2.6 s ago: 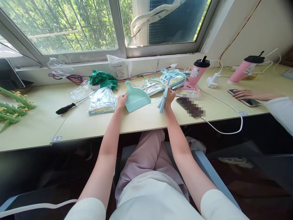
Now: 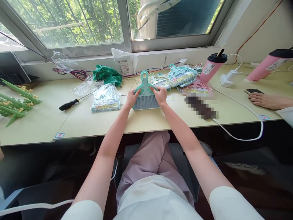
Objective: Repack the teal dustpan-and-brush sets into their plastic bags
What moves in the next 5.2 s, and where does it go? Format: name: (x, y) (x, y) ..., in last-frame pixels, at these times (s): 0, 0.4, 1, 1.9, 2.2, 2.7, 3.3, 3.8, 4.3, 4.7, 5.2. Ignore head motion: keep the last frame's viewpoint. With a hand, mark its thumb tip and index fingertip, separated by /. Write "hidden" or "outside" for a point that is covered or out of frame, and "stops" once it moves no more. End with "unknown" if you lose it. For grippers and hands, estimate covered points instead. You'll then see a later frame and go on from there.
teal dustpan: (146, 95) (145, 91) (135, 87) (136, 89) (136, 88) (139, 88) (145, 95) (158, 99) (158, 96) (156, 95) (137, 83)
teal hand brush: (146, 97) (144, 92) (136, 89) (137, 91) (137, 90) (140, 91) (144, 97) (153, 97) (152, 95) (148, 96) (138, 83)
yellow printed label card: (170, 99) (170, 99) (170, 99) (154, 102) (154, 103) (159, 97) (150, 101) (151, 108) (155, 105) (154, 106) (144, 88)
left hand: (142, 89)/(137, 94) (135, 85)/(134, 91) (133, 90)/(129, 86) (130, 86)/(130, 86) (133, 88)/(129, 85) (138, 93)/(134, 86) (144, 98)/(144, 92) (147, 102)/(146, 99) (148, 99)/(149, 96) (148, 104)/(149, 95) (138, 93)/(131, 83)
right hand: (150, 85)/(151, 93) (152, 85)/(152, 87) (155, 102)/(154, 99) (151, 103)/(151, 100) (151, 103)/(152, 101) (153, 82)/(153, 85) (146, 92)/(147, 95) (138, 105)/(138, 98) (140, 99)/(141, 86) (149, 91)/(147, 86) (151, 84)/(153, 86)

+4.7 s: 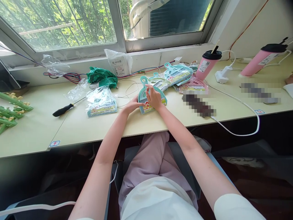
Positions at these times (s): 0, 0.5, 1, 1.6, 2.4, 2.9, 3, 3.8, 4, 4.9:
teal dustpan: (153, 95) (133, 83) (126, 84) (138, 85) (136, 84) (138, 84) stops
teal hand brush: (146, 97) (134, 84) (128, 85) (138, 86) stops
yellow printed label card: (152, 106) (141, 89) (152, 85) (144, 91) (155, 79) (144, 90) stops
left hand: (146, 105)/(146, 95) (134, 94)/(127, 84) (128, 90)/(121, 84) (136, 90)/(131, 84) (135, 89)/(131, 85) (137, 90)/(131, 83) (138, 91)/(131, 82) (138, 96)/(130, 83) stops
right hand: (145, 91)/(144, 86) (147, 84)/(150, 86) (149, 84)/(152, 85) (142, 89)/(150, 95) (152, 79)/(155, 90) (144, 86)/(151, 93) (144, 85)/(151, 93) (142, 91)/(148, 96) (145, 89)/(150, 94) (149, 85)/(150, 89)

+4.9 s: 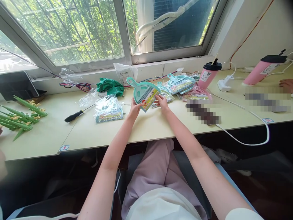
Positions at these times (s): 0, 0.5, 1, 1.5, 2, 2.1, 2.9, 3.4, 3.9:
teal dustpan: (145, 94) (145, 94) (146, 94) (151, 92) (152, 92) (153, 93) (141, 104) (143, 101) (148, 90)
teal hand brush: (146, 94) (145, 95) (146, 95) (151, 93) (153, 93) (153, 93) (143, 104) (144, 101) (149, 91)
yellow printed label card: (150, 99) (150, 98) (151, 98) (156, 96) (156, 96) (157, 96) (150, 104) (149, 103) (154, 95)
clear plastic bag: (108, 106) (108, 106) (108, 106) (108, 106) (126, 100) (123, 102) (110, 105) (122, 95) (132, 78)
left hand: (145, 104)/(138, 93) (144, 104)/(138, 93) (146, 103)/(139, 92) (121, 104)/(117, 96) (145, 105)/(144, 101) (139, 102)/(139, 97) (120, 99)/(121, 99) (134, 97)/(135, 99) (132, 93)/(132, 91)
right hand: (154, 93)/(155, 97) (148, 99)/(151, 99) (149, 100)/(151, 99) (154, 97)/(155, 96) (154, 97)/(157, 96) (155, 98)/(158, 97) (149, 106)/(150, 104) (148, 104)/(149, 102) (152, 98)/(155, 96)

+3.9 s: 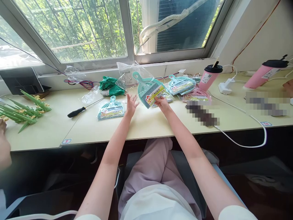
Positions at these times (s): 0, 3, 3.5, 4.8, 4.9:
teal dustpan: (149, 90) (141, 95) (148, 89) stops
teal hand brush: (150, 91) (142, 95) (148, 90) stops
yellow printed label card: (155, 95) (148, 101) (153, 96) (149, 96) (150, 96)
clear plastic bag: (134, 78) (138, 89) (147, 85) stops
right hand: (152, 97)/(155, 96) (147, 101)/(148, 100) (152, 97)/(153, 96) stops

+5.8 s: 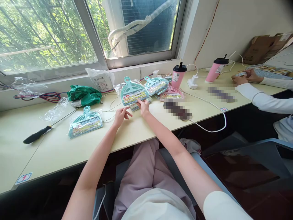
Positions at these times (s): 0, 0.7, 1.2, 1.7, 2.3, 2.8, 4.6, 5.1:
teal dustpan: (133, 94) (131, 90) (123, 95) (124, 94) (124, 96) (115, 101) (128, 101) (131, 98)
teal hand brush: (133, 94) (131, 92) (124, 97) (125, 96) (125, 97) (116, 101) (129, 102) (131, 100)
yellow printed label card: (135, 98) (133, 96) (128, 101) (128, 100) (129, 102) (119, 104) (132, 106) (132, 104)
clear plastic bag: (131, 91) (130, 89) (123, 94) (124, 93) (124, 94) (114, 103) (128, 100) (131, 98)
left hand: (128, 106)/(131, 108) (124, 103)/(128, 105) (122, 103)/(120, 102) (123, 104)/(121, 102) (123, 105)/(120, 102) (111, 108)/(111, 106) (125, 108)/(126, 107) (131, 115)/(123, 100)
right hand: (137, 99)/(140, 98) (135, 99)/(137, 97) (130, 101)/(133, 99) (131, 101)/(133, 98) (130, 102)/(132, 100) (135, 101)/(130, 97) (137, 96)/(137, 98) unknown

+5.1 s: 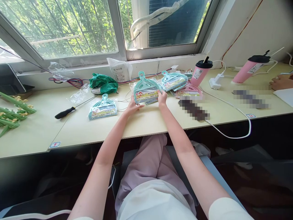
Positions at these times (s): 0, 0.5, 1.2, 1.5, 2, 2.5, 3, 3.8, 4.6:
teal dustpan: (146, 91) (141, 90) (140, 88) (139, 88) (124, 88) (99, 109) stops
teal hand brush: (146, 92) (142, 91) (141, 90) (139, 89) (125, 89) (99, 110) stops
yellow printed label card: (147, 97) (143, 96) (142, 95) (140, 95) (127, 95) (100, 114) stops
clear plastic bag: (146, 90) (141, 89) (140, 88) (139, 87) (123, 86) (99, 107) stops
bagged light green dustpan set: (155, 95) (155, 95) (155, 95) (155, 95) (155, 95) (155, 95) (157, 86) (137, 93) (131, 90)
left hand: (145, 107)/(138, 92) (134, 97)/(132, 95) (138, 98)/(131, 95) (135, 96)/(130, 95) (117, 96)/(114, 97) (89, 109)/(84, 113) (135, 92)/(141, 98) (134, 95)/(135, 95) (129, 93)/(128, 94)

